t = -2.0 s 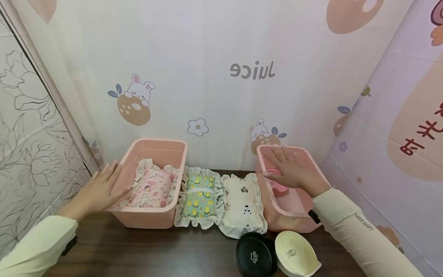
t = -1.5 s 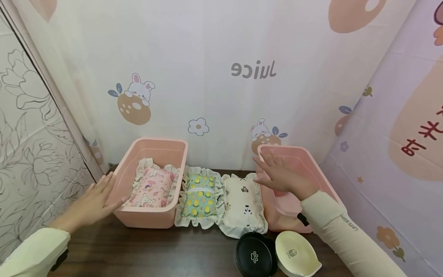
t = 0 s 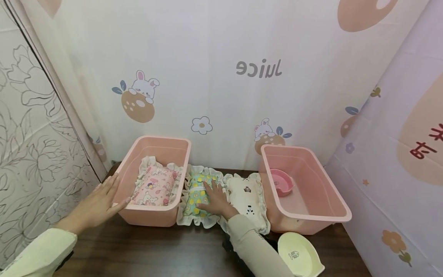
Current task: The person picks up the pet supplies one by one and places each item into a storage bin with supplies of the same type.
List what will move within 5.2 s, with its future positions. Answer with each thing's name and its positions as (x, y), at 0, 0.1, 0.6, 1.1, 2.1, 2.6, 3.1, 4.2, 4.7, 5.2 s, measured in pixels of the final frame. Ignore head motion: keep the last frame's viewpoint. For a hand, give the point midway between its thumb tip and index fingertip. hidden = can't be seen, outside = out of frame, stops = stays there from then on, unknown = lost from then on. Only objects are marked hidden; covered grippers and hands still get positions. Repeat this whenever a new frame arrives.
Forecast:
green lemon-print ruffled pillow: (201, 195) (201, 195) (201, 195) (203, 195) (204, 192) (206, 183) (213, 170) (177, 146) (157, 153) (155, 159)
right hand: (206, 194) (205, 194) (204, 197) (203, 199) (207, 197) (212, 190) (222, 178) (188, 156) (165, 162) (162, 168)

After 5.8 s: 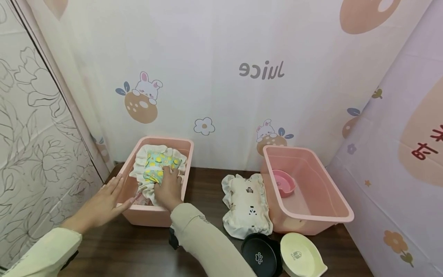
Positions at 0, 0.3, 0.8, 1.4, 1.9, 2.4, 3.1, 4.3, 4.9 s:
green lemon-print ruffled pillow: (159, 169) (159, 172) (159, 175) (160, 178) (160, 183) stops
right hand: (165, 176) (165, 178) (167, 179) (166, 181) (161, 187) (158, 189) (155, 182) (201, 166) (225, 174)

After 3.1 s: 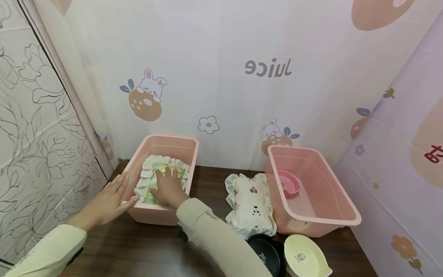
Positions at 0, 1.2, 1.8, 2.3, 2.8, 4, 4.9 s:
right hand: (158, 180) (204, 166) (229, 174) (246, 186) (248, 194) stops

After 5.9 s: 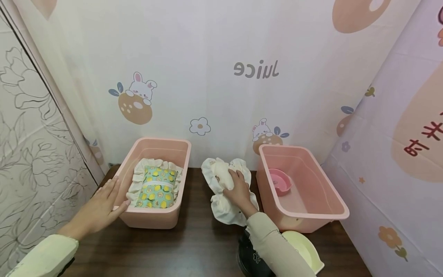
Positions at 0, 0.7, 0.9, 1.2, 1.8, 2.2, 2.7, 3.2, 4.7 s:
cream animal-print ruffled pillow: (228, 189) (212, 169) (201, 165) (186, 158) (168, 159) (161, 161) (158, 166) (156, 173) hidden
right hand: (233, 180) (218, 161) (208, 156) (193, 149) (178, 148) (172, 149) (171, 155) (164, 165) unknown

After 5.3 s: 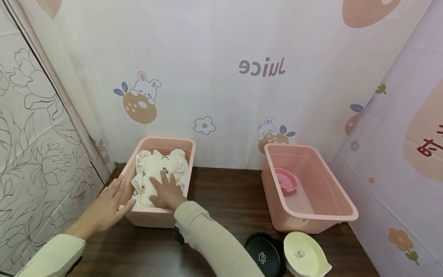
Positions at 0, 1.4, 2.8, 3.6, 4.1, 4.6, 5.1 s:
left hand: (135, 191) (135, 190) (276, 180) (293, 192) stops
right hand: (154, 188) (204, 185) (279, 263) (274, 270) (267, 273) outside outside

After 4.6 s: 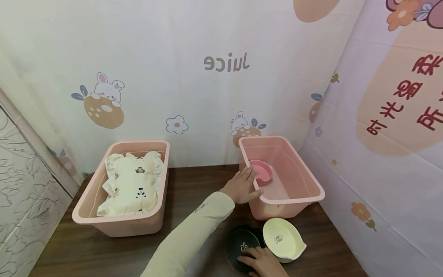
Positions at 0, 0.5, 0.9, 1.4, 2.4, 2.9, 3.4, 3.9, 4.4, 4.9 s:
black paw-print pet bowl: (244, 247) (244, 247) (245, 246) (252, 243) (291, 227) (296, 198) (293, 174) (283, 171) (276, 180) (273, 185)
right hand: (249, 269) (253, 273) (252, 273) (259, 271) (299, 257) (305, 224) (302, 195) (292, 186) (285, 192) (283, 196)

